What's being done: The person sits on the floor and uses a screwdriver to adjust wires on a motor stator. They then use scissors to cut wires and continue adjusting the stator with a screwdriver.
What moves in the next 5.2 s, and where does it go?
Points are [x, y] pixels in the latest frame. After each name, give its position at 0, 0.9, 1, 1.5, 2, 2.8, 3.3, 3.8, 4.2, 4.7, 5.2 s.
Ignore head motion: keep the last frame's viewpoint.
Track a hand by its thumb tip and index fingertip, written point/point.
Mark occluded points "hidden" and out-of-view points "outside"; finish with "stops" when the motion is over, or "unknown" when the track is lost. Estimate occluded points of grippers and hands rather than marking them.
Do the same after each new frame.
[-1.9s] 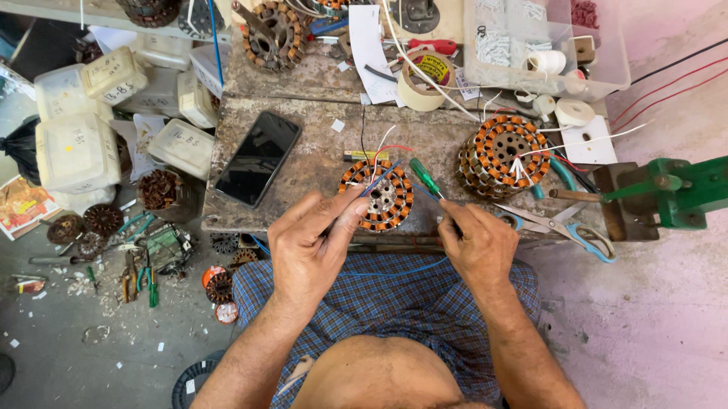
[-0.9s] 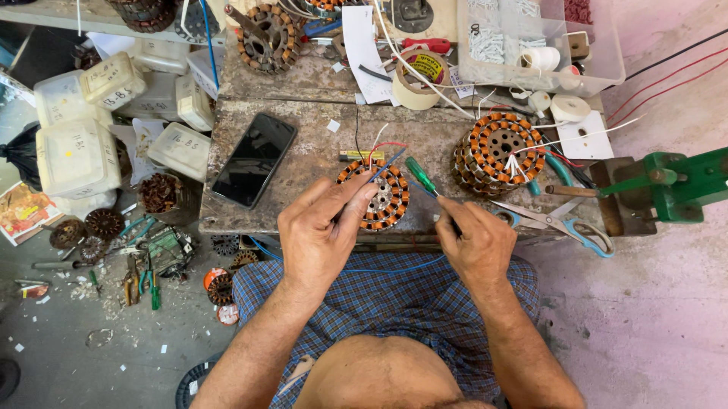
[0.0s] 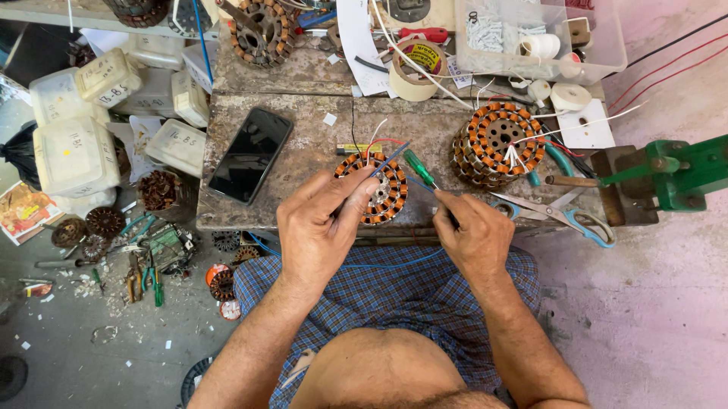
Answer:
left hand: [373, 187]/[367, 166] [373, 187]/[367, 165] [374, 187]/[368, 165] [370, 182]/[362, 162] [360, 181]/[351, 161] [361, 182]/[353, 160] [374, 182]/[368, 161] [373, 182]/[364, 161] [367, 183]/[359, 163] stops

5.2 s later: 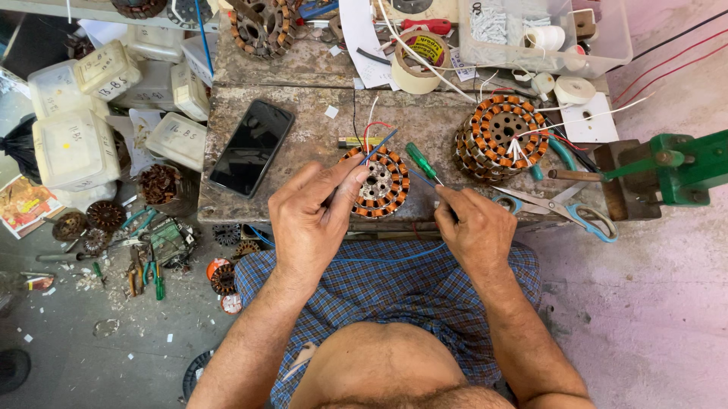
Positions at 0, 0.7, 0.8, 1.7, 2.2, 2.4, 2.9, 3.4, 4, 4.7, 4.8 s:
blue wire lead: [369, 158] [367, 159] [367, 159] [366, 160] [365, 160] [367, 161] [367, 160] [350, 142] [328, 108] stops
left hand: [363, 175]/[355, 154] [362, 177]/[354, 155] [362, 177]/[354, 156] [362, 175]/[354, 154] [362, 176]/[354, 155] [362, 177]/[354, 157] [362, 178]/[354, 154] [345, 159]/[336, 138] [323, 121]/[316, 107] stops
right hand: [443, 202]/[441, 188] [441, 193]/[440, 178] [440, 188]/[438, 174] [436, 185]/[433, 172] [434, 186]/[434, 171] [436, 184]/[435, 171] stops

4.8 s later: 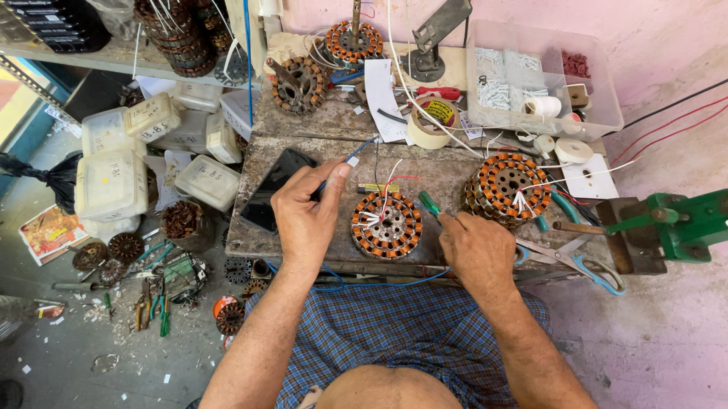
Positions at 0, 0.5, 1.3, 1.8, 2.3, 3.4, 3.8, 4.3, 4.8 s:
blue wire lead: [348, 158] [350, 162] [345, 160] [348, 159] [349, 159] [356, 165] [392, 200] [392, 196] [346, 232]
left hand: [346, 169]/[339, 158] [346, 172]/[339, 160] [342, 172]/[335, 161] [345, 168]/[339, 157] [347, 169]/[341, 157] [353, 176]/[347, 163] [386, 212]/[383, 194] [388, 207]/[385, 193] [338, 253]/[342, 241]
right hand: [447, 233]/[444, 218] [447, 235]/[443, 219] [447, 231]/[444, 217] [449, 232]/[445, 218] [448, 233]/[446, 219] [448, 236]/[444, 220] [444, 238]/[443, 221] [446, 239]/[443, 223] [466, 246]/[478, 225]

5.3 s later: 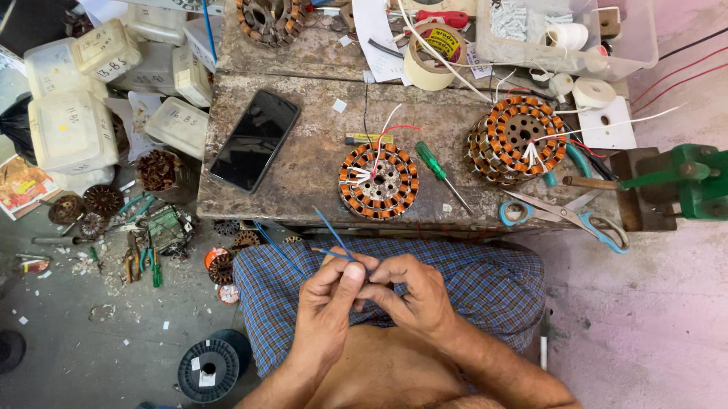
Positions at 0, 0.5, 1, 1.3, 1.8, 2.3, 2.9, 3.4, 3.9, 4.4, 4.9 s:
blue-handled scissors: [565, 214] [565, 214] [565, 214] [565, 214] [531, 224] [497, 237] [481, 217] [478, 219] [478, 218] [486, 201] [484, 202]
blue wire lead: [346, 252] [323, 223] [313, 167] [311, 166] [296, 200] [289, 180] stops
left hand: [355, 268]/[371, 273] [332, 234]/[349, 238] [320, 178]/[333, 183] [317, 178]/[330, 176] [303, 207]/[318, 211] [294, 186]/[308, 191] [301, 190]/[315, 192] stops
right hand: [364, 292]/[380, 274] [414, 184]/[413, 144] [397, 255]/[407, 222] [410, 265]/[416, 241] [536, 228]/[524, 204] [465, 231]/[465, 216] [435, 212]/[457, 207] [434, 214]/[452, 204] [436, 215]/[453, 206] [438, 196]/[458, 191] [435, 198]/[455, 191]

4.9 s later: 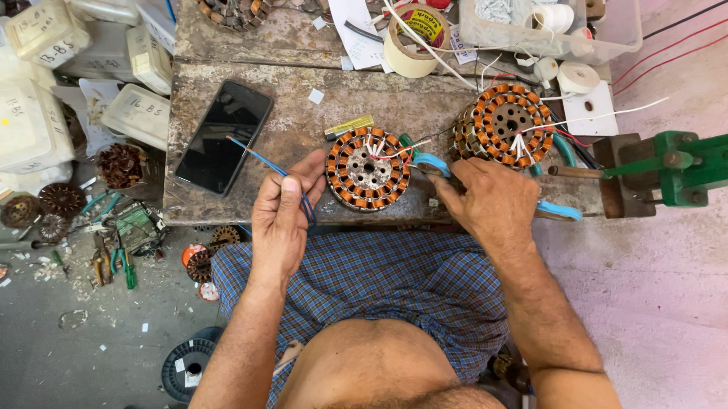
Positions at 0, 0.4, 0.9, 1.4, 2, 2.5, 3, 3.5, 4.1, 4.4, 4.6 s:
blue-handled scissors: [486, 186] [487, 187] [465, 189] [443, 223] [471, 224] [467, 223] [468, 222] [467, 222] [474, 211] [470, 199] [469, 199]
blue wire lead: [283, 173] [282, 172] [285, 171] [289, 152] [282, 150] stops
left hand: [291, 181]/[306, 183] [290, 181]/[305, 182] [292, 179]/[307, 181] [296, 161]/[312, 165] [289, 159]/[307, 165] stops
right hand: [434, 183]/[456, 175] [436, 184]/[456, 175] [445, 163]/[446, 162] [433, 195]/[424, 190] [431, 213]/[456, 212] [427, 215]/[450, 212] [428, 213]/[448, 209] [427, 213]/[447, 207] [433, 205]/[454, 199] [429, 193]/[449, 186] [428, 194]/[449, 188]

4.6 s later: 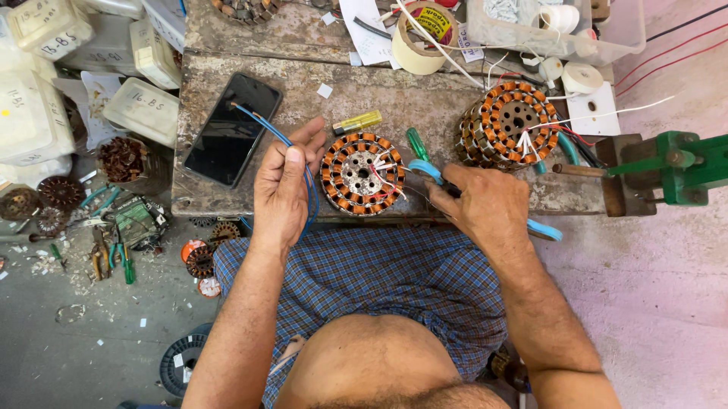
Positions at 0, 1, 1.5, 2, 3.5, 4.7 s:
blue-handled scissors: [472, 197] [470, 198] [466, 190] [465, 187] [537, 231] [530, 191]
blue wire lead: [288, 142] [288, 142] [282, 150] [283, 154] [278, 160] [319, 273]
left hand: [295, 152]/[310, 159] [296, 152]/[311, 158] [289, 160]/[307, 166] [289, 164]/[306, 170] [287, 166]/[302, 173] [330, 284]/[344, 289]
right hand: [430, 191]/[451, 186] [429, 193]/[448, 188] [422, 183]/[441, 174] [420, 182]/[441, 176] [490, 225]/[493, 195] [515, 200]/[536, 193]

